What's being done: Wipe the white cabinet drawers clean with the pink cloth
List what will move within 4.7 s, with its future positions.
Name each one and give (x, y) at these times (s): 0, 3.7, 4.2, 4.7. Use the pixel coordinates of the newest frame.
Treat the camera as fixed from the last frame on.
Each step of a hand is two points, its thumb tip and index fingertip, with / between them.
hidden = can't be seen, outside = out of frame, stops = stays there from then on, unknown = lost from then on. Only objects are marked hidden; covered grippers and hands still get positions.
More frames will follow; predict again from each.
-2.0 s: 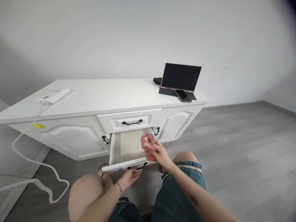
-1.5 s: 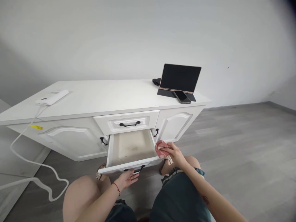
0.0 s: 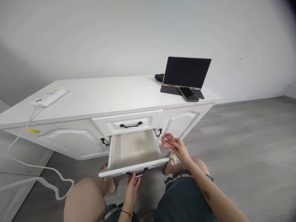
pink cloth: (167, 141) (141, 152) (137, 151) (132, 149)
right hand: (172, 147)/(167, 142) (140, 154)/(141, 155) unknown

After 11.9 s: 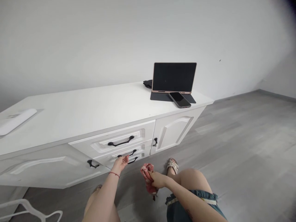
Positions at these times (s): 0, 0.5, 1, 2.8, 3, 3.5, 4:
pink cloth: (148, 177) (144, 200) outside outside outside outside outside
left hand: (126, 157)/(126, 153) (138, 185)/(143, 184) outside outside/(95, 221) outside outside/(133, 210) outside

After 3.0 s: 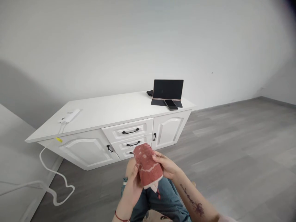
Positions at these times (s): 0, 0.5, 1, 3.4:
pink cloth: (148, 165) (142, 166) (143, 178) (150, 128)
white drawer with black handle: (130, 130) (130, 130) (130, 130) (132, 154)
left hand: (136, 165)/(141, 157) (140, 161)/(139, 157) (139, 169)/(141, 168) (133, 161)/(131, 162)
right hand: (153, 157)/(149, 155) (147, 156)/(148, 156) (145, 167)/(139, 173) (146, 133)/(145, 128)

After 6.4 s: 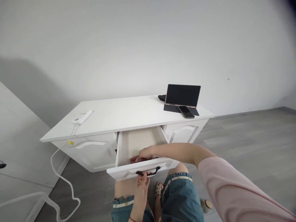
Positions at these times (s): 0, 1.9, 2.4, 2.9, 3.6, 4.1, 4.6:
pink cloth: (138, 159) (126, 162) (114, 161) (138, 157) (180, 157) (156, 166) hidden
right hand: (142, 161)/(142, 160) (131, 155)/(132, 157) (116, 169)/(120, 165) (140, 166)/(141, 161) (183, 166)/(179, 159) (162, 169)/(156, 169) unknown

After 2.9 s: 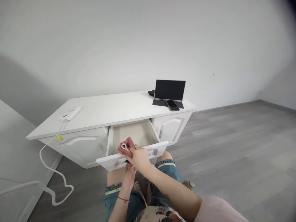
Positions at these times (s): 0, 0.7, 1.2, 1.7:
pink cloth: (126, 147) (165, 146) (143, 155) hidden
right hand: (128, 155)/(129, 151) (167, 153)/(164, 147) (149, 157)/(144, 158) unknown

